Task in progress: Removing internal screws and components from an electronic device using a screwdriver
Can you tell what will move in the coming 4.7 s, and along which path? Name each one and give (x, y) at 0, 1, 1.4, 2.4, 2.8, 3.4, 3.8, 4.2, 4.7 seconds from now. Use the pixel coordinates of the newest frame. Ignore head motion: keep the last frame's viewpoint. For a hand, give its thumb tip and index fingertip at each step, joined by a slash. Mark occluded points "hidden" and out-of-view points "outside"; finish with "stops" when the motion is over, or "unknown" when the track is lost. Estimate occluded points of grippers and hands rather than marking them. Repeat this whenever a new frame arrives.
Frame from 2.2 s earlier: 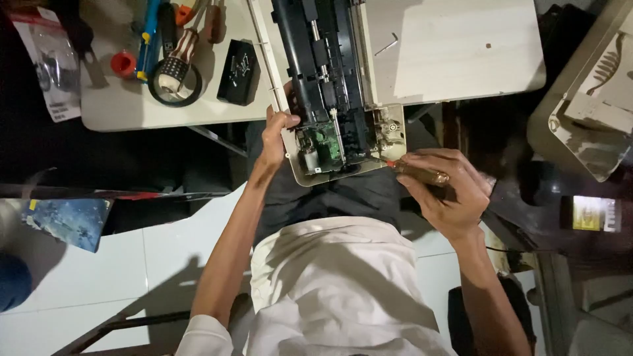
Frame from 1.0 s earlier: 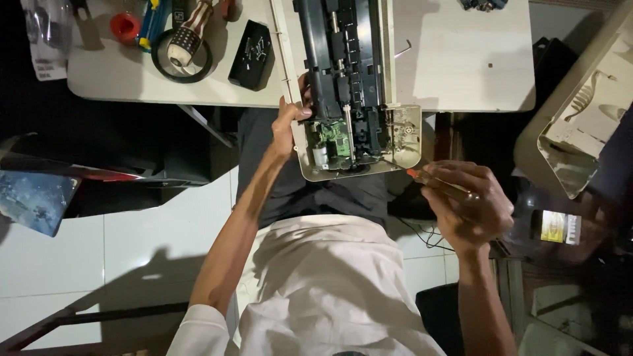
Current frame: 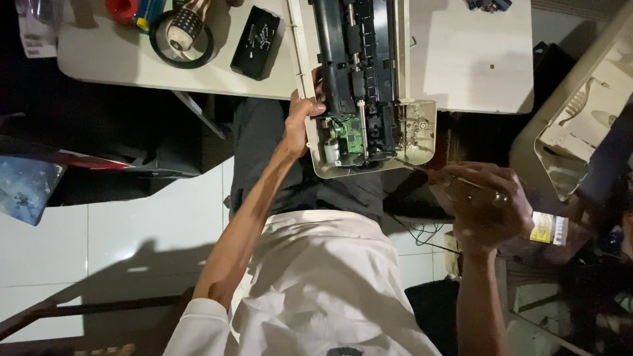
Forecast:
amber-handled tester screwdriver: (457, 182) (416, 178) (416, 179) (411, 175) (409, 176) (405, 172) (401, 171) (406, 170) (414, 167)
left hand: (310, 107)/(315, 117) (326, 109)/(334, 91) (323, 110)/(333, 90) (323, 107)/(333, 85) (329, 106)/(336, 83) (331, 100)/(342, 80) (333, 106)/(339, 93) (329, 108)/(332, 98) (330, 103)/(335, 90)
right hand: (447, 178)/(463, 175) (393, 178)/(399, 166) (398, 179)/(394, 164) (392, 175)/(395, 162) (390, 179)/(395, 171) (384, 167)/(379, 162) (383, 161)/(382, 166) (382, 161)/(381, 167) (383, 160)/(388, 155)

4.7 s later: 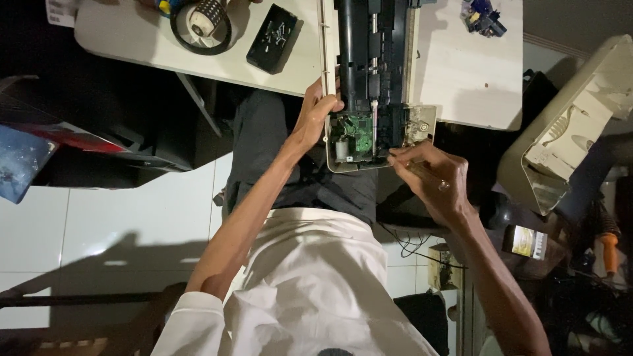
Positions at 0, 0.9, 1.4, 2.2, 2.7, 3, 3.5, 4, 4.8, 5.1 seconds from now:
opened beige printer chassis with black rollers: (374, 65) (375, 58) (360, 41) (369, 33) (362, 39) (366, 40) (384, 39) (378, 39) stops
amber-handled tester screwdriver: (415, 169) (445, 166) (477, 167) (490, 149) (485, 151) (484, 145) (484, 144) (481, 145) (488, 132) (485, 133)
left hand: (339, 104)/(344, 92) (343, 89)/(343, 91) (333, 77)/(320, 86) (346, 62)/(333, 75) (334, 69)/(318, 82) (334, 65)/(319, 83) (434, 130)/(438, 109) (417, 128)/(420, 129) (409, 122)/(415, 125) (407, 125)/(412, 128)
right hand: (386, 160)/(392, 156) (411, 160)/(421, 155) (441, 155)/(460, 157) (456, 144)/(477, 146) (449, 140)/(469, 142) (449, 138)/(470, 138) (442, 138)/(465, 131) (437, 140)/(455, 136) (444, 135)/(455, 127) (437, 133)/(450, 126)

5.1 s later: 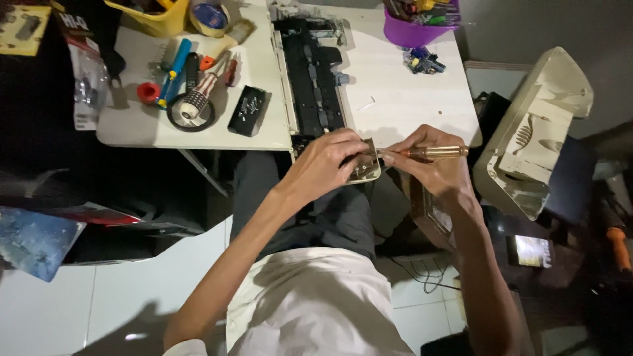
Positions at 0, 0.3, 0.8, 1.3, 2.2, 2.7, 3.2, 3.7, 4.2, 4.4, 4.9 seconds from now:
amber-handled tester screwdriver: (422, 152) (421, 151) (414, 155) (416, 152) (417, 139) (421, 136) (419, 136) (418, 134) (414, 133) (423, 132) (413, 124)
left hand: (358, 157)/(363, 159) (360, 163)/(358, 164) (360, 165)/(353, 177) (357, 167)/(362, 173) (359, 157)/(366, 155) (369, 152)/(373, 148) (368, 154)/(370, 142) (289, 129)/(275, 117) (317, 134)/(287, 137) (293, 118)/(267, 102) (363, 149)/(365, 139)
right hand: (383, 159)/(393, 151) (379, 158)/(386, 151) (374, 166)/(372, 163) (378, 160)/(376, 159) (399, 147)/(402, 136) (404, 142)/(407, 134) (421, 125)/(412, 129) (398, 143)/(410, 133) (395, 136)/(410, 130) (399, 133)/(417, 127) (396, 124)/(410, 116)

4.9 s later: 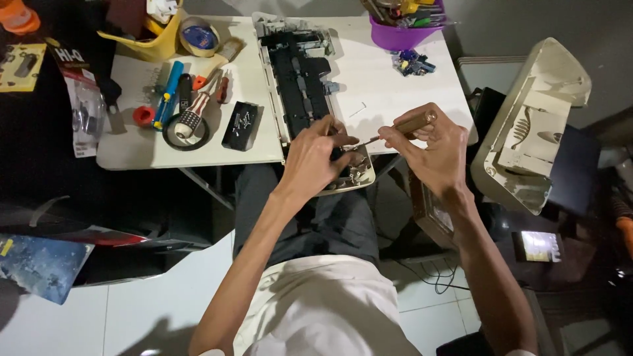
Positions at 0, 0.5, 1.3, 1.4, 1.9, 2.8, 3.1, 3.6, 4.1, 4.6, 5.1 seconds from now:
opened beige printer chassis with black rollers: (308, 105) (308, 104) (307, 104) (307, 103) (308, 104) (312, 108) (310, 114) (309, 118) (304, 119) stops
amber-handled tester screwdriver: (398, 130) (383, 132) (383, 130) (383, 129) (384, 130) (384, 137) (389, 138) (379, 144) (383, 146) stops
left hand: (352, 156)/(354, 147) (347, 151)/(346, 153) (348, 153)/(343, 151) (350, 152)/(343, 151) (349, 153)/(343, 142) (297, 159)/(287, 144) (280, 172)/(283, 160) (307, 170)/(295, 159) (293, 172)/(290, 156) (289, 174)/(292, 166) (280, 175)/(280, 173)
right hand: (381, 131)/(394, 122) (365, 136)/(382, 127) (369, 129)/(385, 124) (369, 130)/(386, 124) (369, 129)/(386, 125) (368, 146)/(379, 136) (377, 147)/(387, 136) (366, 152)/(377, 140) (365, 158)/(378, 146) stops

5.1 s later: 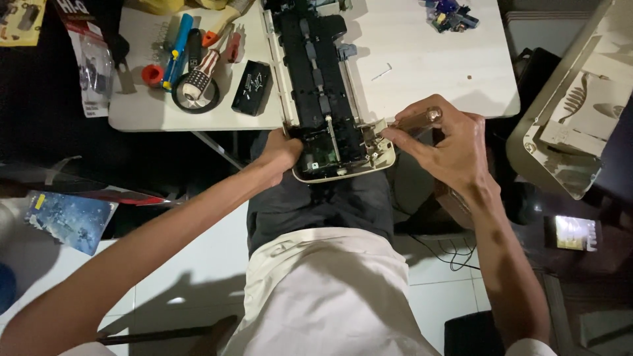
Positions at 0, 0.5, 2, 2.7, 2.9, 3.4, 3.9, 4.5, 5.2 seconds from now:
opened beige printer chassis with black rollers: (320, 83) (321, 92) (331, 104) stops
amber-handled tester screwdriver: (408, 122) (404, 149) (385, 193) (374, 193) (374, 193) (372, 190) stops
left hand: (295, 145)/(295, 142) (309, 152)/(309, 144) (308, 159)/(312, 148) (306, 160)/(309, 143) (307, 160)/(311, 144) (309, 161)/(309, 142) (308, 160)/(309, 144) (307, 160)/(311, 145) (306, 162)/(305, 138)
right hand: (388, 130)/(402, 119) (386, 153)/(394, 142) (372, 195)/(374, 185) (366, 196)/(364, 188) (365, 197)/(362, 189) (361, 194)/(358, 185) (361, 198)/(356, 190) (363, 198)/(353, 194) (358, 197)/(358, 187)

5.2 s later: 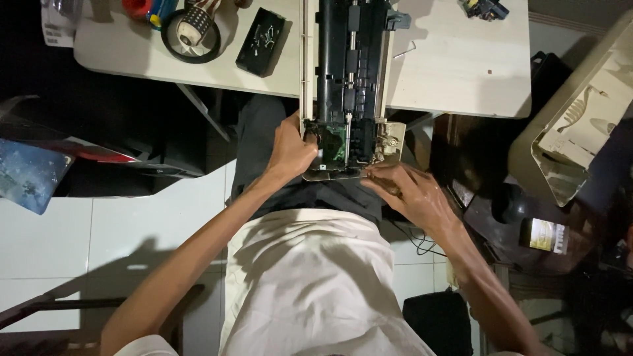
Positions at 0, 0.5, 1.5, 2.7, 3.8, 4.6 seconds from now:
opened beige printer chassis with black rollers: (350, 77) (350, 78) (345, 77) (346, 74) (348, 71) (355, 59)
amber-handled tester screwdriver: (381, 182) (377, 182) (384, 178) (377, 172) (375, 165) (378, 137)
left hand: (310, 137)/(310, 110) (311, 136)/(312, 105) (313, 135)/(318, 125) (313, 136)/(317, 120) (312, 132)/(317, 117) (306, 107)/(298, 98)
right hand: (368, 184)/(372, 174) (366, 184)/(370, 175) (362, 179)/(375, 165) (368, 177)/(370, 162) (361, 173)/(368, 156) (358, 152)/(360, 138)

